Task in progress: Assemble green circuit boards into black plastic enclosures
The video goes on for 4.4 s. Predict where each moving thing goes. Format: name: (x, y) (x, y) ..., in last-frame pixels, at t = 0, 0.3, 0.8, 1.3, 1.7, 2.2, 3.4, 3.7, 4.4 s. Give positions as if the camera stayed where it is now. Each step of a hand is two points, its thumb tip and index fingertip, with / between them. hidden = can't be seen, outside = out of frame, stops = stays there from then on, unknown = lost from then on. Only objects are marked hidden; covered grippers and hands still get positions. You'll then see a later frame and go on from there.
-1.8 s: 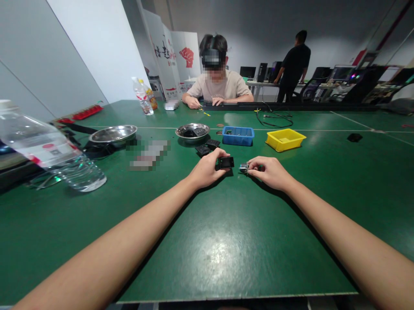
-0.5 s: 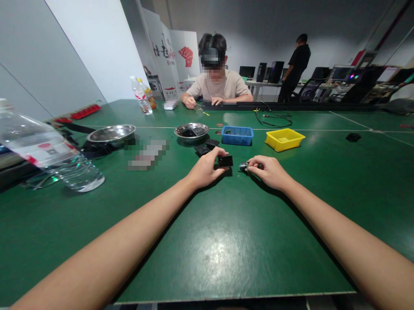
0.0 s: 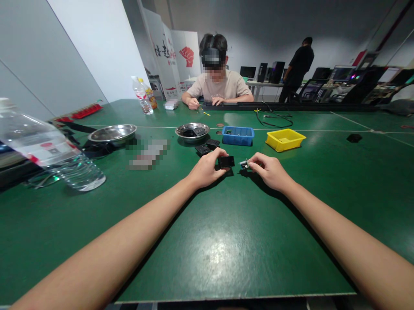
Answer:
black plastic enclosure: (226, 162) (228, 165) (231, 168) (230, 164) (231, 164) (232, 166) (234, 165) (235, 166) (234, 170)
green circuit board: (245, 164) (241, 165) (242, 163) (253, 154) (244, 160) (241, 162) hidden hidden hidden
left hand: (228, 169)/(228, 158) (230, 171)/(231, 161) (235, 176)/(237, 164) (232, 171)/(234, 158) (233, 173)/(234, 159) (234, 174)/(235, 162) (239, 174)/(241, 159) (240, 174)/(237, 161) (243, 178)/(240, 164)
right hand: (249, 164)/(249, 168) (246, 165)/(246, 168) (247, 162)/(247, 165) (257, 153)/(257, 157) (249, 161)/(249, 164) (249, 163)/(245, 166) (243, 166)/(241, 167) (242, 167)/(241, 167) (242, 170)/(240, 169)

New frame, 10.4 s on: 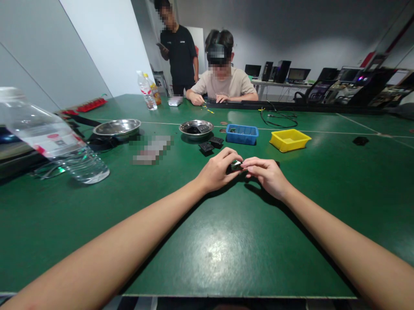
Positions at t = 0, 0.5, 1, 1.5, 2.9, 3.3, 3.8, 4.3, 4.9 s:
black plastic enclosure: (235, 166) (231, 166) (230, 167) (229, 167) (237, 175) (237, 175) (236, 173) stops
green circuit board: hidden (233, 165) (231, 166) (230, 166) (237, 172) stops
flat black enclosure lid: (278, 163) (271, 160) (270, 161) (267, 162) (254, 157) (255, 158) (250, 161) (244, 165) (243, 164)
left hand: (242, 171)/(243, 164) (240, 171)/(236, 167) (238, 175)/(232, 167) (237, 173)/(233, 167) (242, 180)/(238, 171) (241, 180)/(238, 171) (242, 178)/(237, 168) (245, 174)/(243, 163) (241, 170)/(240, 163)
right hand: (247, 170)/(243, 167) (266, 162)/(263, 157) (270, 164)/(266, 160) (266, 167)/(262, 161) (254, 162)/(254, 153) (256, 163)/(253, 149) (251, 164)/(259, 160) (245, 169)/(248, 158) (245, 172)/(243, 160)

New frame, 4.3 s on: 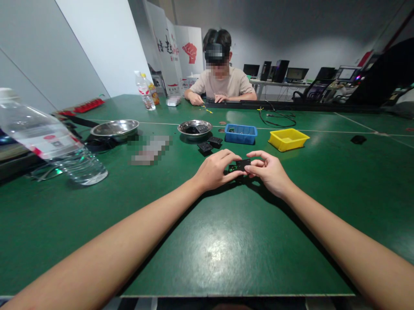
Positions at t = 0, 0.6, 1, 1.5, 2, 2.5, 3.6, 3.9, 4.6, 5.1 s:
flat black enclosure lid: (243, 164) (242, 164) (248, 157) (253, 154) (252, 153) (251, 154) (250, 156) (249, 155) (241, 164) (240, 165)
left hand: (244, 174)/(242, 163) (240, 170)/(239, 163) (237, 178)/(235, 164) (236, 176)/(233, 167) (237, 176)/(233, 167) (237, 177)/(233, 168) (236, 176)/(234, 167) (235, 176)/(233, 167) (239, 178)/(236, 166) (239, 172)/(236, 165)
right hand: (244, 168)/(247, 157) (244, 172)/(242, 160) (249, 164)/(249, 158) (254, 156)/(256, 155) (253, 157)/(254, 156) (252, 158)/(253, 155) (250, 162)/(251, 155) (250, 162)/(251, 154) (244, 172)/(242, 163) (244, 172)/(242, 163)

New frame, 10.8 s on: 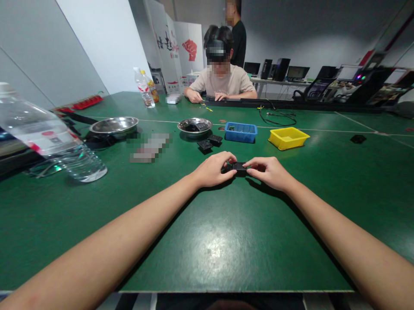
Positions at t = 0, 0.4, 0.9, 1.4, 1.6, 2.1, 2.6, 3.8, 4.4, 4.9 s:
black plastic enclosure: (239, 171) (238, 170) (226, 157) (220, 149) (218, 146) stops
flat black enclosure lid: (239, 166) (239, 166) (227, 153) (222, 149) (220, 147) (215, 143) stops
steel bowl of black enclosures: (195, 127) (195, 127) (195, 127) (195, 127) (195, 127) (195, 127) (194, 127) (250, 142) (210, 118) (190, 129)
black plastic enclosure: hidden hidden hidden hidden hidden hidden hidden (253, 155) (253, 155) (243, 171)
left hand: (235, 172)/(236, 165) (234, 175)/(238, 165) (221, 160)/(221, 154) (231, 169)/(233, 158) (228, 166)/(226, 152) (209, 147)/(202, 135) (191, 140)/(185, 130) (227, 155)/(229, 153) (203, 134)/(199, 130) (189, 137)/(185, 135)
right hand: (247, 171)/(243, 170) (250, 167)/(250, 162) (250, 165)/(250, 165) (249, 165)/(249, 167) (249, 166)/(249, 168) (249, 165)/(249, 168) (249, 165)/(248, 169) (245, 160)/(252, 149) (250, 160)/(250, 149) (239, 181)/(236, 164)

